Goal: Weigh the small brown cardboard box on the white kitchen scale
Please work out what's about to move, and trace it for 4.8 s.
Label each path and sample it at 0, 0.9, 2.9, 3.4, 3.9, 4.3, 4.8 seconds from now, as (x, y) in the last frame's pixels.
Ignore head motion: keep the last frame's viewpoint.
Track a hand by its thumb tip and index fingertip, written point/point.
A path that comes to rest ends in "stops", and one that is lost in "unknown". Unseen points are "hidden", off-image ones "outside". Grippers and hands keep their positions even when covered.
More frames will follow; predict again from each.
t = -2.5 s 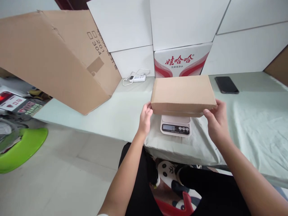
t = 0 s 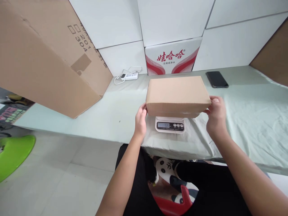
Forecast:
small brown cardboard box: (177, 97) (177, 96) (171, 84) (171, 83) (173, 75) (177, 94) (177, 97)
left hand: (145, 108)/(148, 103) (147, 108)/(149, 100) (150, 87)/(156, 85) (142, 86)/(146, 85) (141, 83)/(153, 79) (139, 101)/(153, 93) (137, 109)/(152, 99)
right hand: (213, 99)/(204, 100) (214, 97)/(200, 97) (191, 80)/(184, 80) (199, 81)/(194, 81) (196, 80)/(190, 73) (206, 104)/(198, 93) (207, 107)/(199, 98)

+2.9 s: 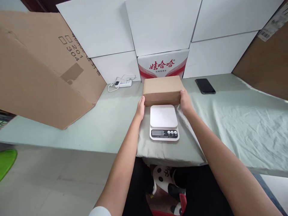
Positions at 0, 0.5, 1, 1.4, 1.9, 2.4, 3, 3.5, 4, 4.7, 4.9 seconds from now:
small brown cardboard box: (163, 91) (164, 90) (165, 84) (169, 102) (170, 105) stops
left hand: (143, 94)/(149, 92) (136, 94)/(139, 92) (134, 91)/(146, 87) (132, 110)/(146, 101) (130, 120)/(145, 107) unknown
right hand: (182, 88)/(176, 87) (189, 89)/(185, 88) (186, 89)/(181, 81) (196, 111)/(189, 101) (198, 115)/(189, 106) (197, 114)/(190, 106) (206, 111)/(198, 104) (204, 111)/(195, 106) (204, 110)/(194, 106) (201, 110)/(192, 106) (200, 113)/(191, 105)

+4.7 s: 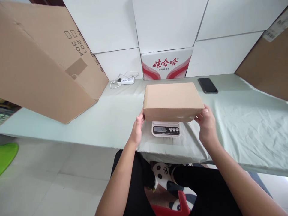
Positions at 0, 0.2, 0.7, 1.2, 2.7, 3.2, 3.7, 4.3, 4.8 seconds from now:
small brown cardboard box: (173, 102) (173, 101) (175, 80) (167, 87) (171, 85) (173, 93) (172, 100) stops
left hand: (136, 114)/(148, 106) (138, 114)/(149, 106) (142, 94)/(152, 85) (141, 88)/(148, 84) (145, 90)/(153, 88) (140, 105)/(148, 97) (136, 114)/(145, 105) stops
right hand: (203, 107)/(195, 104) (203, 110)/(194, 103) (198, 91)/(194, 81) (182, 90)/(180, 84) (187, 91)/(185, 84) (192, 104)/(190, 95) (192, 111)/(192, 104) (193, 109)/(194, 105) (192, 110)/(195, 105)

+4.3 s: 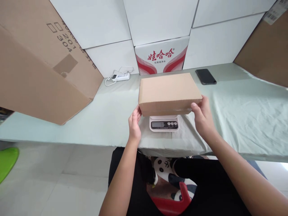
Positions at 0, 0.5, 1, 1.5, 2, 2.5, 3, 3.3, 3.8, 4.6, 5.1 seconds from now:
small brown cardboard box: (169, 94) (169, 94) (169, 94) (169, 94) (169, 94) (169, 94) (169, 94) (169, 94) (169, 95) (169, 95) (167, 79)
left hand: (133, 109)/(141, 103) (131, 110)/(140, 103) (132, 109)/(141, 103) (130, 109)/(137, 101) (130, 109)/(137, 101) (131, 108)/(138, 101) (131, 108)/(139, 101) (132, 108)/(140, 101) (132, 108)/(140, 101) (133, 108)/(141, 101) (132, 96)/(138, 87)

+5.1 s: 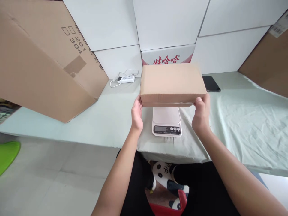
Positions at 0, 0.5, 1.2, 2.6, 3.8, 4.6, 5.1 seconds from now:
small brown cardboard box: (172, 85) (168, 81) (168, 87) (172, 101) stops
left hand: (137, 100)/(143, 91) (138, 89)/(149, 86) (138, 92)/(144, 90) (144, 112)/(145, 111) (131, 107)/(135, 105) (131, 105)/(136, 103) (136, 106)/(143, 105)
right hand: (197, 96)/(192, 93) (185, 90)/(183, 84) (188, 91)/(187, 87) (189, 115)/(199, 104) (200, 110)/(205, 101) (201, 109)/(203, 100) (198, 109)/(198, 102)

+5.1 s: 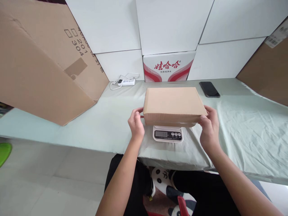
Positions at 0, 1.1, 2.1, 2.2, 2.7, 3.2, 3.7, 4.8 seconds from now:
small brown cardboard box: (174, 107) (171, 85) (168, 92) (168, 92) (168, 91) (174, 99) (174, 105) (174, 105)
left hand: (137, 111)/(144, 109) (145, 94)/(149, 90) (137, 94)/(141, 92) (139, 95)/(142, 93) (147, 96)/(151, 94) (146, 112)/(148, 103) (145, 119)/(148, 108) (143, 118)/(148, 109)
right hand: (200, 115)/(199, 108) (187, 97)/(193, 85) (186, 100)/(192, 89) (185, 100)/(191, 89) (180, 101)/(181, 92) (191, 115)/(193, 105) (191, 121)/(195, 112) (193, 121)/(197, 110)

